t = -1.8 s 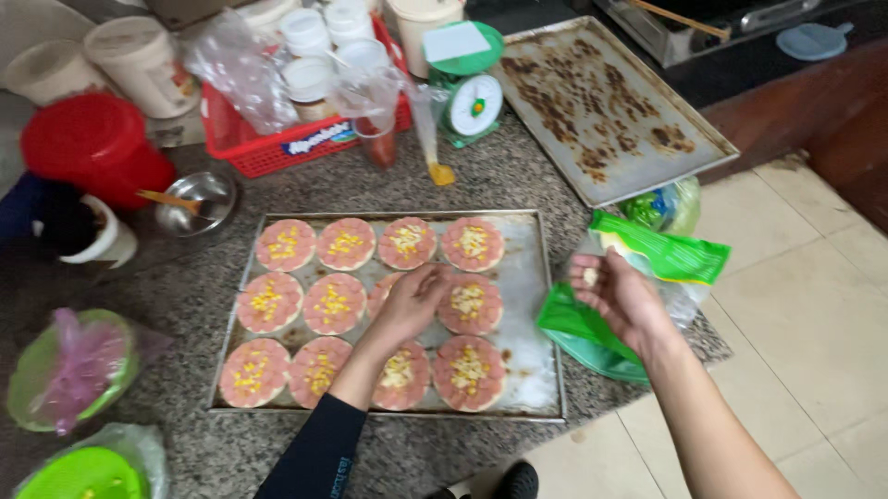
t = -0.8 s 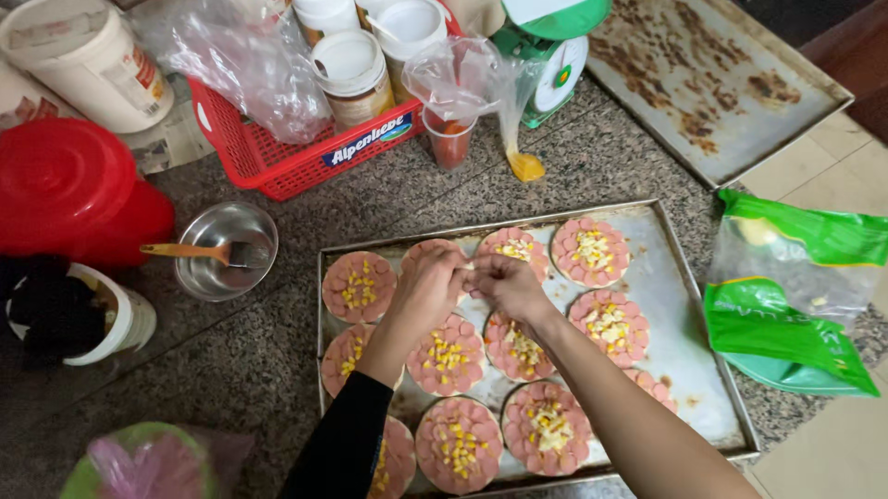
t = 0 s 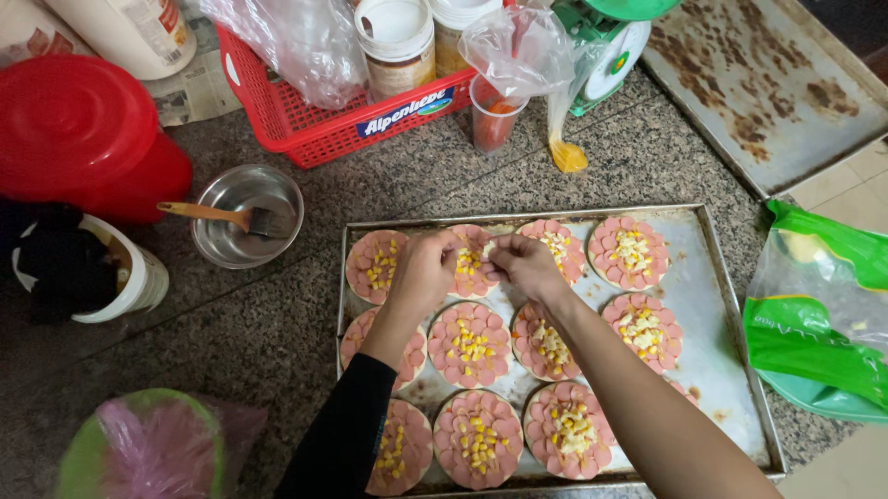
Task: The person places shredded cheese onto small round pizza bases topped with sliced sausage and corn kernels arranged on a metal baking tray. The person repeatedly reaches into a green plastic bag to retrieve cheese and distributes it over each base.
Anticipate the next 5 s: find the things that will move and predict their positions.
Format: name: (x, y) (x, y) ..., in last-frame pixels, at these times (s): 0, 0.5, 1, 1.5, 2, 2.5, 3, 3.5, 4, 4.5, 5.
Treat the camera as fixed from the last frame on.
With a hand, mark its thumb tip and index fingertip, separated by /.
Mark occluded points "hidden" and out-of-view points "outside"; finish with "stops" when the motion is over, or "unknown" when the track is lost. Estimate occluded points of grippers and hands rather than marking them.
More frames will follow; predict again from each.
metal baking tray of mini pizzas: (544, 349) (544, 349) (544, 349) (544, 349) (544, 349) (544, 349) (544, 349) (544, 349) (556, 380) (617, 438) (605, 427)
small clump of shredded cheese: (487, 252) (483, 254) (480, 250) (466, 262) hidden hidden hidden hidden hidden hidden hidden
left hand: (454, 253)/(455, 246) (465, 257)/(466, 254) (458, 243)/(455, 247) (454, 243)/(447, 246) (447, 268)/(464, 222) (495, 323)/(507, 264) (707, 424)/(695, 394) outside outside outside outside
right hand: (493, 251)/(487, 248) (488, 253)/(484, 263) (494, 252)/(491, 249) (482, 232)/(477, 247) (507, 218)/(470, 232) (515, 250)/(503, 246) (786, 311)/(753, 308) (741, 400)/(746, 374) (777, 471)/(785, 468) outside outside

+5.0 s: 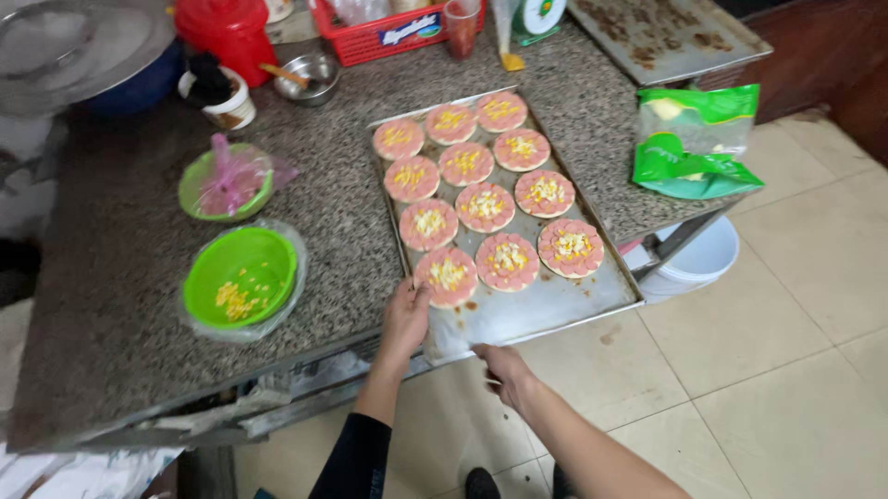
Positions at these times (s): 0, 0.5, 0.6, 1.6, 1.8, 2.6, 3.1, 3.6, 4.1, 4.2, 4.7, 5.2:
metal baking tray of mini pizzas: (493, 215) (453, 206) (453, 208) (417, 204) (429, 187) (450, 160) (455, 149) stops
green plastic cheese bag: (694, 140) (694, 140) (694, 140) (694, 140) (694, 140) (694, 140) (694, 140) (673, 144) (679, 128) (682, 126) (677, 126) (675, 123)
larger clump of shredded cheese: hidden hidden hidden hidden hidden hidden hidden (694, 122) (694, 122) (692, 121) (684, 111) (673, 120)
left hand: (427, 285)/(421, 277) (483, 325)/(481, 338) (487, 322)/(478, 335) (273, 230)/(264, 220) (284, 187)/(282, 179) (381, 117)/(377, 92) (600, 109)/(597, 105) (666, 158)/(672, 150) (651, 170)/(647, 159) (659, 168)/(652, 161) (658, 156)/(647, 157) (647, 159)/(637, 160)
right hand: (473, 349)/(477, 356) (556, 237)/(542, 244) (574, 236)/(560, 243) (583, 170)/(579, 174) (594, 170)/(595, 176) (589, 193)/(608, 206) (706, 183)/(737, 136) (690, 152)/(687, 169) (685, 160)/(668, 147) (676, 160)/(670, 145) stops

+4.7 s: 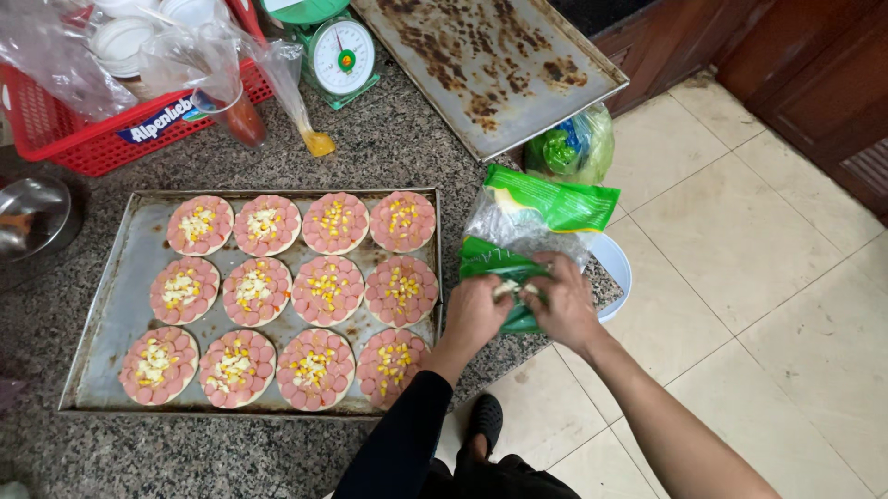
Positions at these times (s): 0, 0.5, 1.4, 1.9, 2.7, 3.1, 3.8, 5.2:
green plastic cheese bag: (531, 238) (527, 238) (519, 255) stops
larger clump of shredded cheese: (508, 288) (499, 294) (357, 302) (234, 286) (264, 353) (262, 378) (262, 384) (273, 406)
left hand: (509, 294)/(498, 293) (498, 297)/(490, 292) (385, 293)/(389, 288) (292, 278)/(290, 275) (302, 344)/(311, 338) (305, 364)/(308, 354) (285, 376)/(292, 374) (307, 387)/(306, 377)
right hand: (522, 297)/(526, 287) (520, 300)/(518, 290) (445, 268)/(441, 260) (300, 265)/(301, 268) (326, 335)/(321, 335) (312, 366)/(323, 354) (327, 342)/(315, 354) (327, 381)/(330, 377)

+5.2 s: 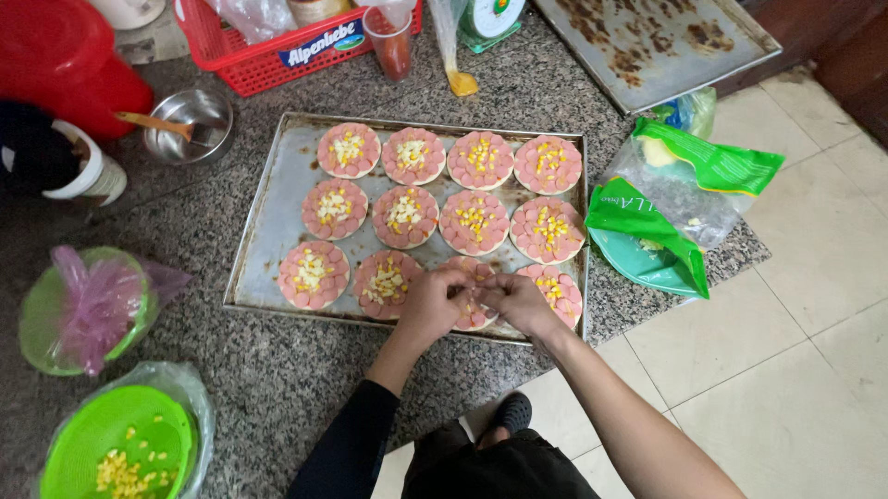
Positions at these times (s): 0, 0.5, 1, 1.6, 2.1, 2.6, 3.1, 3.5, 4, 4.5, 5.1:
larger clump of shredded cheese: (479, 294) (484, 296) (497, 287) (482, 297) (488, 300) (487, 298) (506, 296) (507, 300) (505, 297) (489, 284) (480, 213)
left hand: (471, 295)/(469, 286) (460, 284)/(466, 279) (458, 270)/(476, 263) (474, 281)/(477, 277) (475, 277)/(475, 275) (475, 275)/(475, 272) (464, 281)/(461, 284) (456, 283)/(471, 275) (462, 285)/(475, 276) (475, 265)/(480, 252) (460, 210)/(464, 202)
right hand: (478, 295)/(476, 294) (482, 303)/(487, 298) (500, 286)/(495, 279) (487, 281)/(482, 277) (485, 282)/(481, 291) (482, 281)/(480, 291) (507, 285)/(503, 296) (508, 288)/(505, 300) (507, 284)/(504, 296) (485, 270)/(479, 275) (481, 215)/(483, 210)

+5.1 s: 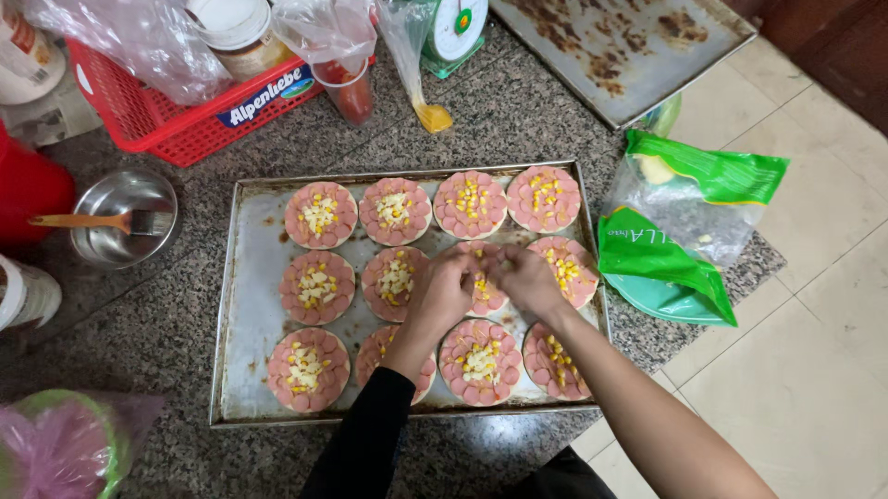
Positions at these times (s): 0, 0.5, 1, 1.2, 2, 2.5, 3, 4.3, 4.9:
larger clump of shredded cheese: (491, 269) (481, 267) (488, 257) (485, 256) (496, 259) (489, 259) (483, 265) (507, 259) (499, 265)
left hand: (471, 274)/(474, 264) (477, 273)/(479, 249) (473, 259)/(471, 245) (472, 252)/(468, 249) (471, 255)/(471, 252) (467, 256)/(478, 243) (473, 258)/(478, 254) (470, 250)/(471, 250) (491, 274)/(490, 247)
right hand: (490, 268)/(490, 259) (491, 260)/(480, 249) (486, 264)/(486, 258) (482, 258)/(482, 253) (492, 254)/(488, 255) (490, 265)/(491, 251) (488, 267)/(485, 246) (507, 249)/(496, 257) (509, 255)/(499, 250)

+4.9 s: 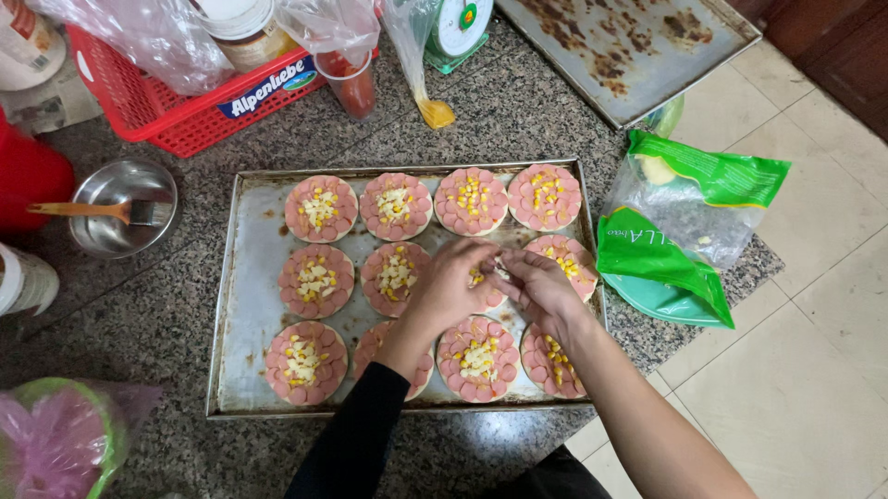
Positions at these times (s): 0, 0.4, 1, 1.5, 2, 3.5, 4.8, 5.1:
left hand: (492, 276)/(492, 249) (476, 261)/(477, 252) (469, 267)/(470, 263) (457, 273)/(464, 261) (493, 271)/(492, 250) (471, 262)/(467, 260) (484, 265)/(482, 260) (474, 263)/(471, 262)
right hand: (510, 258)/(500, 253) (502, 259)/(491, 250) (492, 276)/(496, 280) (514, 260)/(500, 259) (500, 258)/(489, 251) (488, 259)/(483, 265) (487, 265)/(478, 277) (497, 263)/(500, 262)

